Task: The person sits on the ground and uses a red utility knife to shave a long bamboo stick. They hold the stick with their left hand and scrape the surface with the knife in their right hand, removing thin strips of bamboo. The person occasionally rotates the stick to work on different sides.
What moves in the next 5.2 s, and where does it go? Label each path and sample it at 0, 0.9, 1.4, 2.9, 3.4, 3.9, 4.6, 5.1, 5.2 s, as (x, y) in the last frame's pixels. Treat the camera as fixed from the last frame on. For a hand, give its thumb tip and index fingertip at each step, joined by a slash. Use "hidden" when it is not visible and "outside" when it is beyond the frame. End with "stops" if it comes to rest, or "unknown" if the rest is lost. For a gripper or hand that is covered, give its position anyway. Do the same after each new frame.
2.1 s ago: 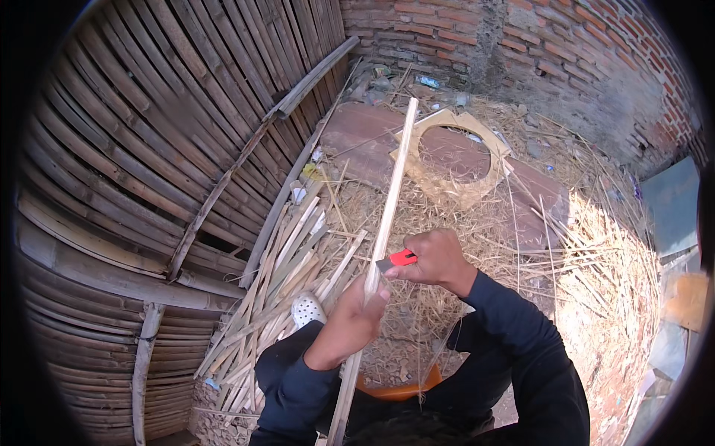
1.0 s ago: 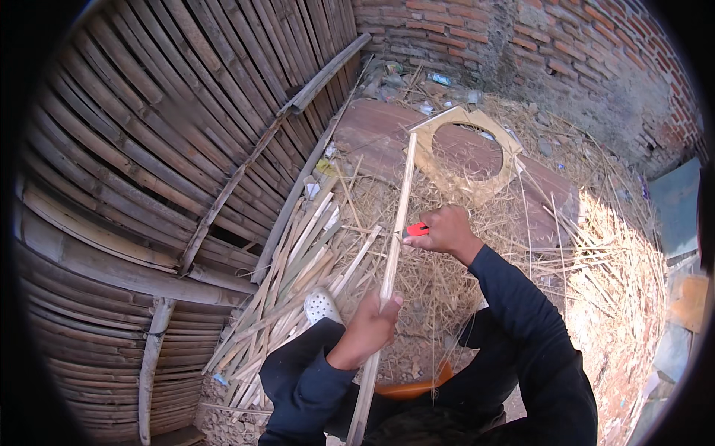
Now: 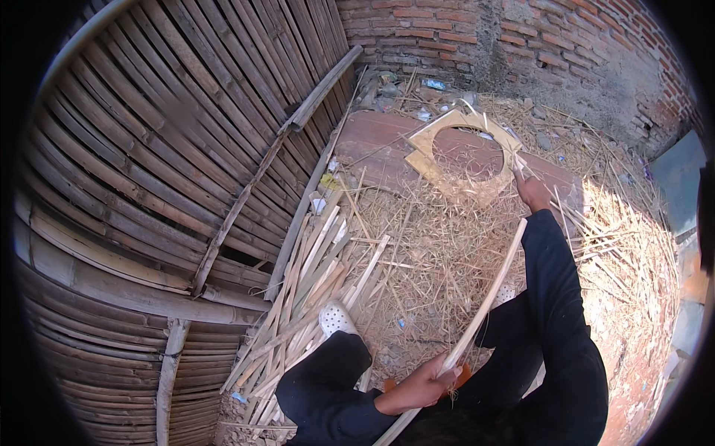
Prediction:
long bamboo stick: (471, 331) (413, 282) (434, 292) (407, 288) (409, 294) (410, 298) (405, 296) (400, 292) (401, 289)
red utility knife: (448, 215) (435, 253) (467, 184) (479, 194) (428, 261) (432, 239) (491, 185) (425, 293) (421, 288)
left hand: (456, 369)/(455, 368) (424, 312)/(422, 310) (442, 330)/(439, 328) (408, 317)/(416, 319) (415, 322)/(420, 316) (416, 329)/(411, 318) (410, 334)/(419, 325) stops
right hand: (511, 174)/(525, 188) (419, 272)/(445, 256) (454, 186)/(474, 190) (463, 192)/(482, 211) (415, 275)/(441, 266) (417, 258)/(442, 246) (476, 179)/(495, 205) (416, 314)/(437, 291) (411, 302)/(436, 285)

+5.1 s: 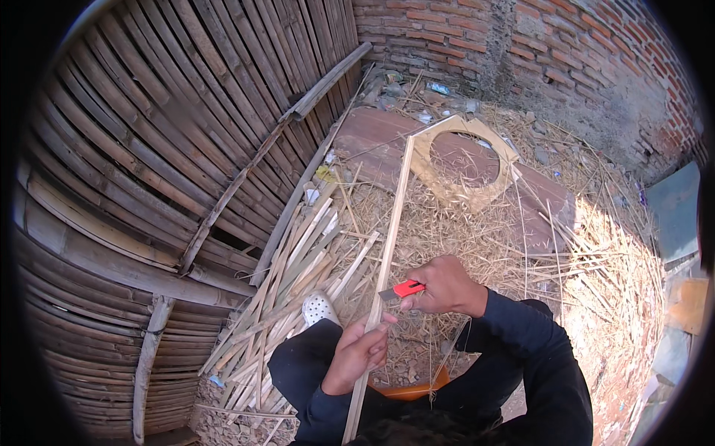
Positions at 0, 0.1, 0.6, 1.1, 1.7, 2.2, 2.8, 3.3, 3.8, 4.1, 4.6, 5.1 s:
long bamboo stick: (382, 285) (384, 283) (379, 282) (377, 288) (396, 294) (387, 289) (388, 284) (386, 287) (444, 305) (386, 286) stops
red utility knife: (408, 289) (404, 284) (398, 278) (401, 261) (435, 199) (457, 210) (402, 289) (410, 250) (486, 170) (459, 207) (401, 293) (413, 252)
left hand: (385, 326)/(395, 318) (386, 325)/(396, 318) (385, 318)/(392, 315) (385, 317)/(391, 314) (400, 334)/(405, 332) (387, 331)/(395, 328) (390, 323)/(396, 318) (389, 331)/(395, 325) (425, 367)/(431, 362) (382, 335)/(396, 333) (383, 329)/(398, 324) (387, 333)/(396, 326)
right hand: (397, 309)/(420, 289) (393, 297)/(419, 283) (387, 299)/(415, 271) (387, 281)/(417, 258) (421, 202)/(444, 204) (439, 205)/(459, 224) (390, 303)/(417, 285) (397, 260)/(428, 248) (480, 161)/(492, 182) (440, 205)/(460, 223) (389, 309)/(419, 290) (398, 269)/(427, 252)

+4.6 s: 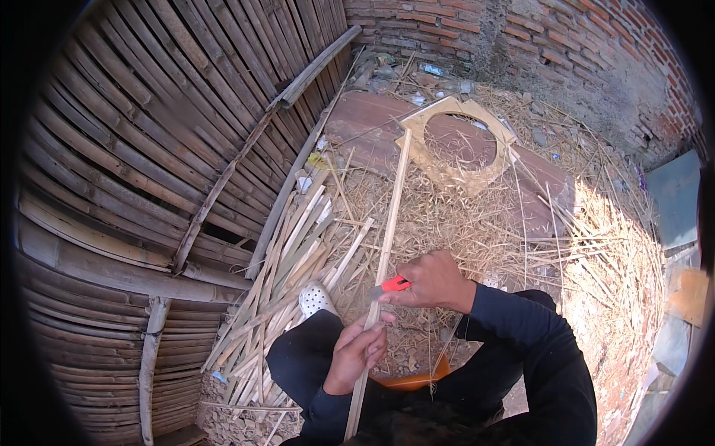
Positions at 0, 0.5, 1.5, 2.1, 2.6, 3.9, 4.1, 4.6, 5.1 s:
long bamboo stick: (380, 280) (377, 282) (382, 283) (378, 282) (397, 294) (372, 272) (377, 279) (410, 298) (387, 280)
red utility knife: (394, 285) (406, 242) (411, 262) (397, 260) (446, 168) (393, 270) (403, 238) (466, 156) (421, 271)
left hand: (376, 324)/(392, 318) (380, 328)/(390, 321) (378, 325)/(385, 304) (379, 320)/(379, 298) (394, 339)/(391, 313) (354, 320)/(386, 323) (359, 323)/(389, 328) (389, 344)/(414, 353) (374, 320)/(399, 317)
right hand: (382, 302)/(414, 281) (391, 260)/(420, 241) (398, 276)/(427, 268) (385, 276)/(410, 261) (437, 159)/(457, 179) (381, 287)/(412, 260) (386, 260)/(418, 240) (458, 152)/(474, 166) (408, 277)/(437, 267)

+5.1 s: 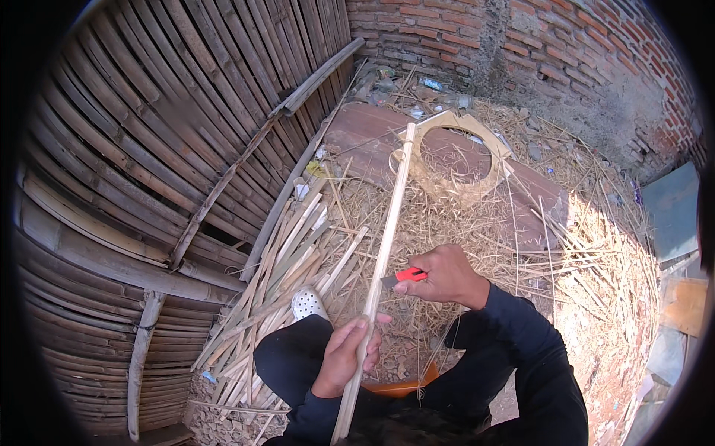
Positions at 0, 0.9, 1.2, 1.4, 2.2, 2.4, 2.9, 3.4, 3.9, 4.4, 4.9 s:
long bamboo stick: (377, 282) (376, 269) (364, 283) (362, 284) (365, 278) (362, 284) (364, 287) (360, 289) (410, 306) (370, 281) (380, 283)
red utility knife: (410, 275) (393, 273) (390, 248) (385, 269) (385, 282) (386, 263) (388, 268) (389, 235) (473, 172) (390, 287) (406, 237)
left hand: (363, 321)/(387, 319) (370, 298)/(381, 315) (360, 302)/(371, 319) (355, 301)/(368, 316) (355, 303)/(368, 319) (353, 300)/(366, 316) (358, 307)/(370, 323) (355, 306)/(366, 323) (396, 345)/(401, 363) (352, 311)/(373, 322) (366, 313)/(375, 331)
right hand: (397, 280)/(427, 272) (385, 269)/(416, 265) (374, 262)/(404, 259) (370, 285)/(398, 270) (371, 292)/(402, 280) (372, 278)/(403, 265) (374, 278)/(404, 267) (374, 252)/(403, 239) (457, 167)/(471, 188) (381, 295)/(411, 277) (391, 255)/(416, 250)

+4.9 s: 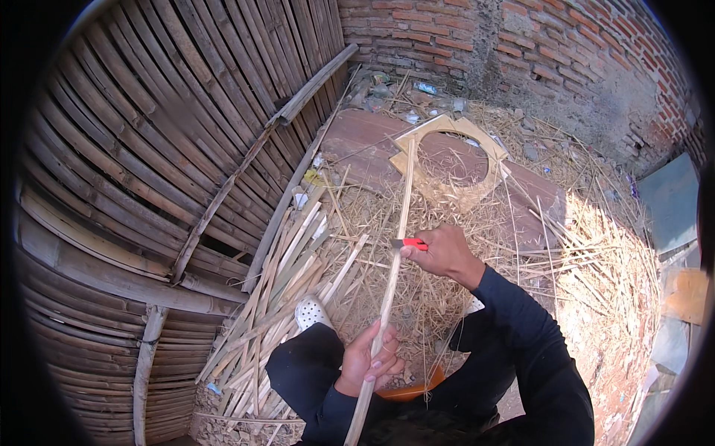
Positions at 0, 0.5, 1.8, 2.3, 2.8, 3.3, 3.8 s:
long bamboo stick: (390, 291) (386, 292) (382, 291) (379, 296) (430, 308) (378, 297) (376, 303)
red utility knife: (413, 244) (409, 256) (400, 294) (400, 273) (495, 174) (413, 267) (399, 285)
left hand: (376, 321)/(386, 339) (371, 319)/(379, 337) (367, 323)/(382, 339) (369, 327)/(378, 346) (404, 346)/(410, 364) (371, 328)/(383, 342) (368, 328)/(380, 343)
right hand: (400, 263)/(423, 257) (395, 270)/(421, 254) (389, 302)/(411, 283) (391, 273)/(413, 264) (485, 167)/(496, 191) (402, 274)/(429, 263) (388, 300)/(414, 281)

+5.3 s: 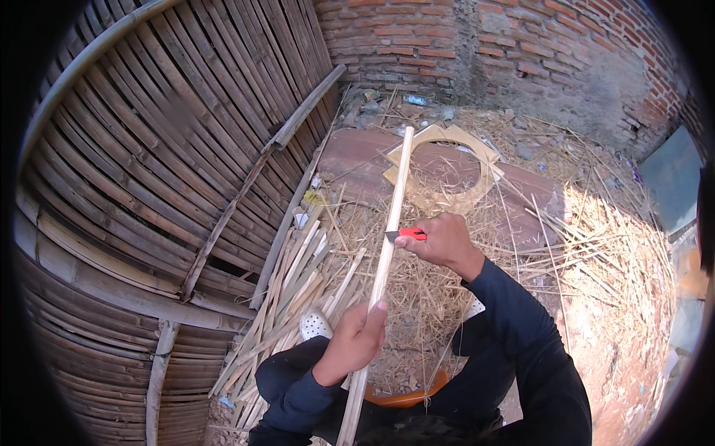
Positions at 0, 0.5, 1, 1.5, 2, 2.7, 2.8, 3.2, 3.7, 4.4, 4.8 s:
long bamboo stick: (380, 283) (372, 277) (389, 295) (356, 290) (358, 288) (392, 308) (433, 317) (365, 291) (369, 294) (362, 303) (385, 315)
red utility knife: (411, 234) (401, 248) (433, 194) (436, 220) (386, 255) (448, 184) (483, 175) (396, 267) (389, 264) (388, 236) (437, 190)
left hand: (382, 302)/(384, 325) (379, 303)/(376, 316) (393, 326)/(386, 339) (361, 313)/(368, 306) (364, 312)/(367, 303) (401, 343)/(406, 333) (402, 355)/(408, 342) (370, 316)/(375, 298) (372, 320)/(370, 298) (363, 328)/(362, 307) (385, 347)/(386, 324)
right hand: (393, 254)/(417, 245) (387, 258)/(418, 245) (423, 193)/(446, 199) (418, 221)/(440, 235) (371, 269)/(400, 255) (447, 175)/(464, 187) (466, 175)/(479, 191) (385, 272)/(415, 266) (377, 263)/(405, 258) (373, 244)/(399, 242) (427, 183)/(450, 194)

